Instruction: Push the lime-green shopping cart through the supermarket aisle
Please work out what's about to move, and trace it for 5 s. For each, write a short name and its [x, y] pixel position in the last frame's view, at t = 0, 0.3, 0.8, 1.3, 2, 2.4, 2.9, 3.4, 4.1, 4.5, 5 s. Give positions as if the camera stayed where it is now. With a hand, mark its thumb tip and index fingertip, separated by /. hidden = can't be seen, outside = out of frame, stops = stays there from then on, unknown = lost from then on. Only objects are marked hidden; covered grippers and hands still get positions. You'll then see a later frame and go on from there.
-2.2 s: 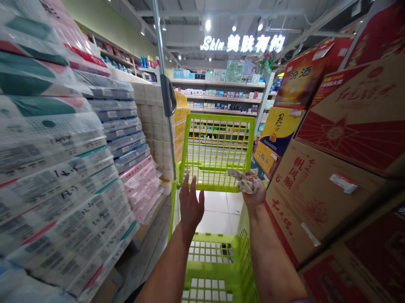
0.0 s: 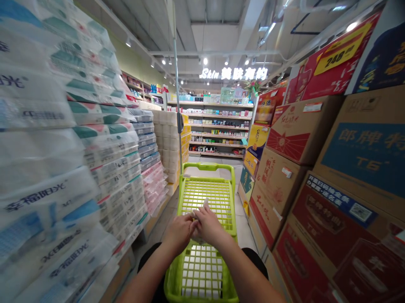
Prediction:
lime-green plastic shopping basket cart: hidden [204, 236] [203, 234] [201, 228] [200, 222] [200, 221] [204, 218] [202, 221] [203, 222] [204, 227] [206, 238]
crumpled grey-white cleaning rag: [198, 221] [208, 226] [200, 218] [203, 225] [210, 220] [209, 195] [214, 190] [209, 187] [206, 189] [210, 189] [207, 192]
right hand: [198, 220]/[193, 212] [211, 223]/[205, 210] [203, 227]/[199, 217] [207, 227]/[202, 212] [214, 212]/[208, 205] [207, 201]/[205, 193] [215, 192]/[211, 183] [208, 189]/[209, 181] [207, 191]/[204, 185] [210, 192]/[210, 185] [207, 200]/[206, 189]

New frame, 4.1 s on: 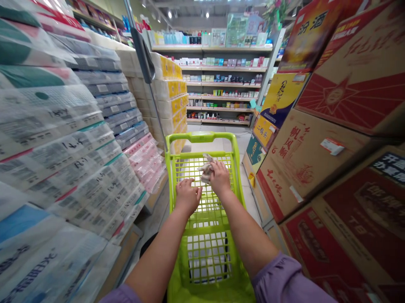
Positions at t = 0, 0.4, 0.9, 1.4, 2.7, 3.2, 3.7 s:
lime-green plastic shopping basket cart: [205, 215] [207, 222] [211, 238] [213, 247] [208, 247] [208, 244] [204, 229]
crumpled grey-white cleaning rag: [208, 171] [213, 171] [209, 178] [209, 189] [214, 192] [209, 190] [215, 187]
left hand: [201, 188]/[199, 192] [203, 192]/[201, 197] [206, 203]/[205, 207] [207, 210]/[205, 213] [201, 211]/[200, 213] [200, 210]/[198, 213] [200, 211]/[198, 209]
right hand: [209, 174]/[205, 166] [214, 176]/[213, 166] [210, 188]/[208, 174] [214, 194]/[209, 182] [219, 190]/[215, 183] [212, 198]/[206, 185] [216, 201]/[212, 186]

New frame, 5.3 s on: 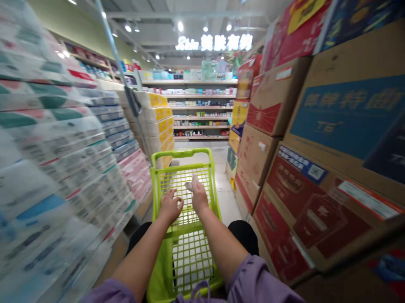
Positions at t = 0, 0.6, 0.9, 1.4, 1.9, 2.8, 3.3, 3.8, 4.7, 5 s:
lime-green plastic shopping basket cart: [188, 221] [185, 224] [186, 224] [186, 222] [187, 222] [186, 219] [184, 213] [185, 219] stops
crumpled grey-white cleaning rag: [192, 185] [180, 198] [179, 197] [183, 199] [185, 197] [191, 186] [176, 177] [181, 179] [187, 183] [184, 183]
left hand: [181, 202]/[180, 202] [177, 204]/[178, 195] [176, 203]/[177, 193] [185, 205]/[186, 187] [188, 199]/[185, 189] [190, 189]/[193, 180] [175, 183]/[181, 175] [180, 186]/[185, 178] [183, 194]/[190, 183] [183, 191]/[188, 183]
right hand: [194, 193]/[189, 183] [189, 204]/[185, 183] [201, 204]/[192, 187] [199, 203]/[187, 188] [201, 202]/[190, 189] [201, 202]/[196, 184] [201, 200]/[193, 185] stops

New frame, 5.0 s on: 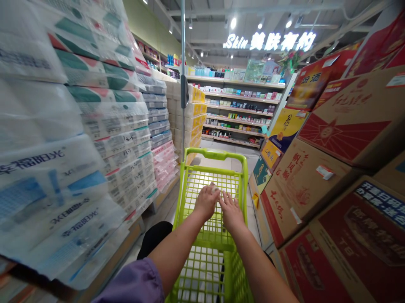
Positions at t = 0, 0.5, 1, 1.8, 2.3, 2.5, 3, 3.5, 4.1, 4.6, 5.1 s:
crumpled grey-white cleaning rag: [215, 189] [211, 188] [195, 180] [207, 200] [209, 202] [214, 206] hidden hidden hidden hidden hidden
left hand: [212, 198]/[219, 190] [210, 196]/[216, 189] [198, 194]/[205, 184] [209, 210]/[214, 200] [206, 214]/[217, 205] [212, 214]/[219, 208] [208, 212]/[214, 204] [207, 215]/[213, 199] [200, 194]/[207, 181] [201, 200]/[207, 192] [202, 212]/[209, 205]

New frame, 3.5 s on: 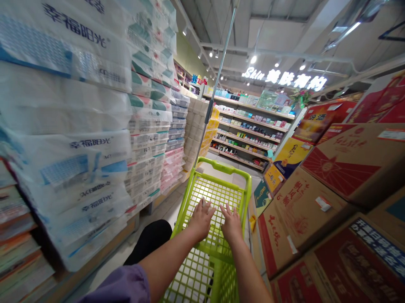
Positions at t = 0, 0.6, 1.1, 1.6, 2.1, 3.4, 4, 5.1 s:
left hand: [206, 221]/[214, 207] [202, 200]/[211, 189] [203, 206]/[209, 199] [202, 218]/[210, 212] [201, 224]/[206, 219] unknown

